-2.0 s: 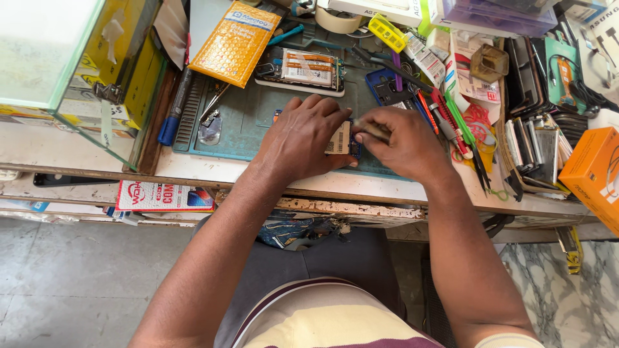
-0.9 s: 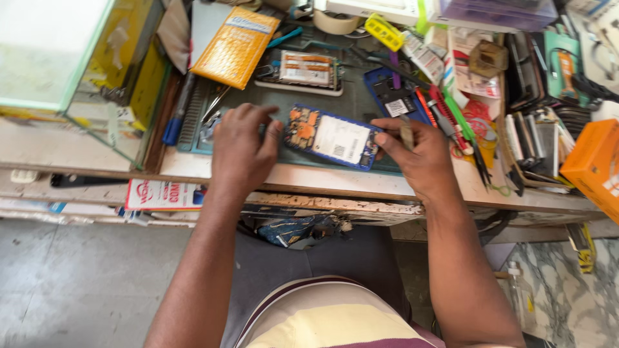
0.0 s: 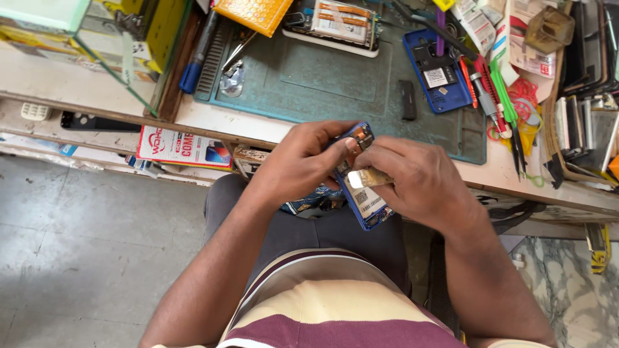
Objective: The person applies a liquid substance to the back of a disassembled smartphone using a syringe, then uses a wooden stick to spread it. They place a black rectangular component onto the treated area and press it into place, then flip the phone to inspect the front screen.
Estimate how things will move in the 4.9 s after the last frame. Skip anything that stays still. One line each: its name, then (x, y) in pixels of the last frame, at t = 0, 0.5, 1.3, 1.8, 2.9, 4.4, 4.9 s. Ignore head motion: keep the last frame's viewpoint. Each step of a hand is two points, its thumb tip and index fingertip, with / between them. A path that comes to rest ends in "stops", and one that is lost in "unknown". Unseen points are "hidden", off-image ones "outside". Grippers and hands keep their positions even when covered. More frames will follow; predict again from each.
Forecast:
blue disassembled smartphone: (363, 177) (362, 186) (365, 181) (364, 181) (377, 167) (374, 163) (370, 162)
flat tan pry stick: (373, 177) (369, 187) (384, 197) (381, 207) (434, 174) (435, 173) (428, 173)
left hand: (356, 139)/(366, 126) (360, 145)/(366, 146) (361, 140)/(368, 132) (354, 137)/(365, 127) (362, 161)/(368, 102) (357, 155)/(365, 119) (352, 148)/(360, 110)
right hand: (369, 180)/(363, 162) (376, 186)/(361, 170) (371, 187)/(360, 179) (371, 198)/(356, 182) (406, 172)/(402, 164) (404, 171)/(400, 161) (399, 168)/(394, 158)

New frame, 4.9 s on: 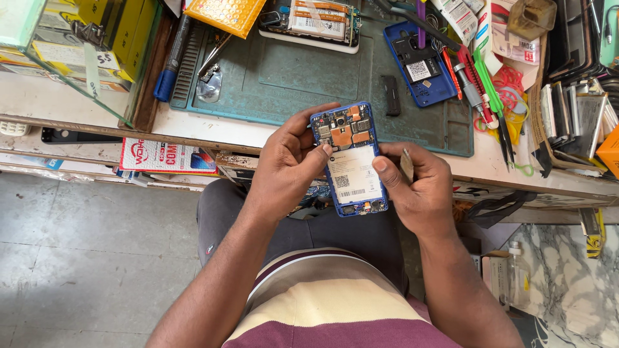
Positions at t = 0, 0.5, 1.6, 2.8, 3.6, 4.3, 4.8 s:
blue disassembled smartphone: (349, 159) (351, 155) (349, 153) stops
left hand: (329, 147)/(335, 108) (333, 145)/(335, 100) (331, 141)/(333, 111) (336, 141)/(337, 105) (336, 147)/(344, 120) stops
right hand: (377, 163)/(373, 153) (378, 158)/(375, 148) (377, 157)/(374, 148) (382, 156)/(381, 143) (383, 155)/(384, 143) (380, 159)/(380, 147) (380, 160)/(380, 146)

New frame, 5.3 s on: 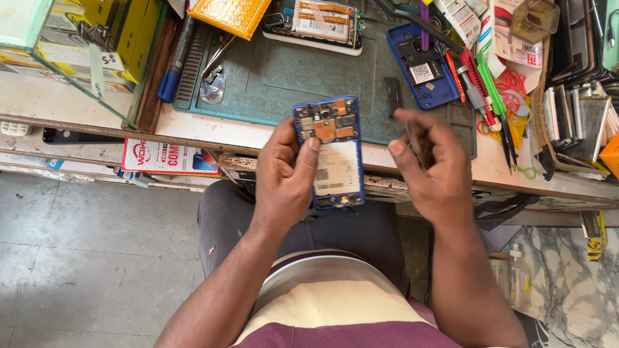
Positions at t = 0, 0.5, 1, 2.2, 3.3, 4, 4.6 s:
blue disassembled smartphone: (331, 152) (300, 134) (294, 133) (298, 138) (299, 138) (307, 111) (316, 101)
flat tan pry stick: (416, 145) (346, 101) stops
black rectangular phone battery: (423, 69) (423, 69) (419, 65) (427, 52) (445, 33) (457, 52) (356, 107)
left hand: (314, 143)/(320, 122) (271, 123)/(276, 105) (267, 123)/(274, 106) (273, 125)/(280, 105) (275, 124)/(280, 105) (284, 99)/(285, 74) (283, 87)/(289, 60)
right hand: (392, 144)/(400, 116) (351, 108)/(350, 74) (426, 70)/(411, 50) (436, 76)/(410, 34) (477, 29)/(480, 19) (482, 65)/(472, 47) (389, 114)/(405, 106)

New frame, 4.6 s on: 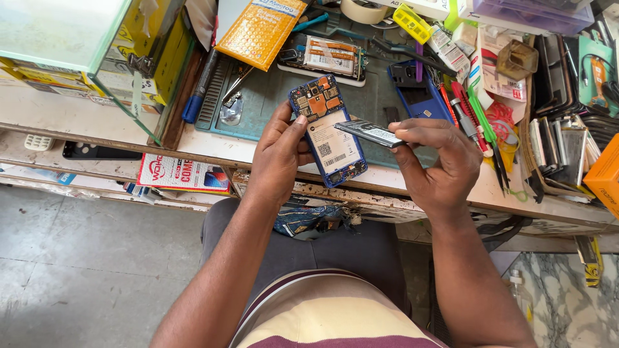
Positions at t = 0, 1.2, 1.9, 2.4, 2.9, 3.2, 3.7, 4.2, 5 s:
blue disassembled smartphone: (328, 130) (324, 129) (331, 136) (331, 139) (333, 141) (330, 138) (320, 138) (320, 143) (330, 148)
black rectangular phone battery: (369, 133) (343, 146) (338, 146) (337, 149) stops
left hand: (301, 118)/(305, 96) (307, 122)/(304, 96) (310, 124)/(308, 100) (326, 133)/(317, 101) (328, 134)/(320, 101) (325, 133)/(312, 99) (311, 144)/(290, 114) (310, 153)/(285, 122) (313, 143)/(269, 115)
right hand: (394, 142)/(408, 135) (363, 172)/(355, 143) (354, 177)/(348, 140) (357, 175)/(365, 135) (363, 168)/(356, 145) (371, 178)/(359, 144) (362, 185)/(358, 160) (363, 185)/(361, 172) (370, 188)/(365, 170)

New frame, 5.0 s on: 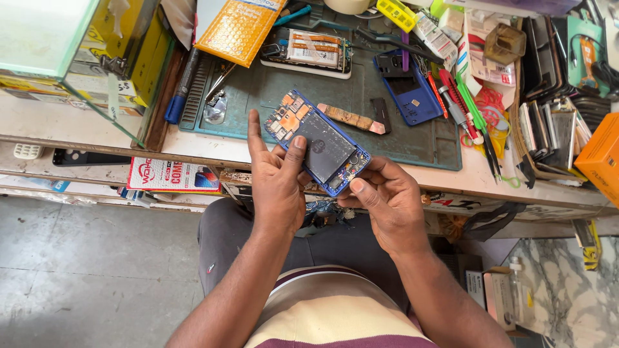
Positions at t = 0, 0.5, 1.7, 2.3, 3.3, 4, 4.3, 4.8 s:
blue disassembled smartphone: (317, 143) (329, 159) (350, 225) (355, 220) (355, 218) (352, 219) (347, 215) (338, 162)
black rectangular phone battery: (322, 147) (337, 163) (353, 219) (357, 221) (356, 222) (351, 223) (349, 214) (344, 160)
left hand: (299, 139)/(254, 111) (309, 168)/(271, 138) (353, 249)/(348, 233) (351, 247)/(342, 228) (347, 244)/(339, 227) (342, 239)/(337, 222) (335, 226)/(335, 212) (343, 192)/(332, 136)
right hand: (359, 182)/(354, 163) (368, 180)/(371, 163) (372, 205)/(367, 193) (375, 209)/(376, 182) (383, 209)/(381, 196) (373, 215)/(374, 200) (361, 236)/(369, 172) (349, 179)/(347, 147)

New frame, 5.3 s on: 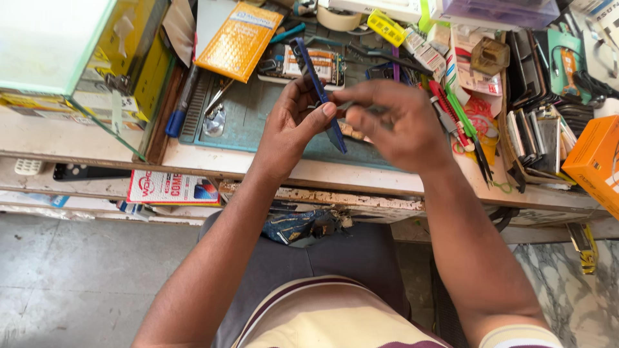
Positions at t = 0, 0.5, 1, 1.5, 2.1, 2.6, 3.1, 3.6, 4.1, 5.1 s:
blue disassembled smartphone: (319, 95) (318, 89) (316, 85) stops
left hand: (328, 108)/(322, 82) (337, 103)/(324, 80) (337, 95)/(318, 76) stops
right hand: (347, 119)/(340, 95) (337, 84)/(334, 83) (334, 78)/(332, 78) (336, 79)/(338, 79) (334, 81)/(338, 75) stops

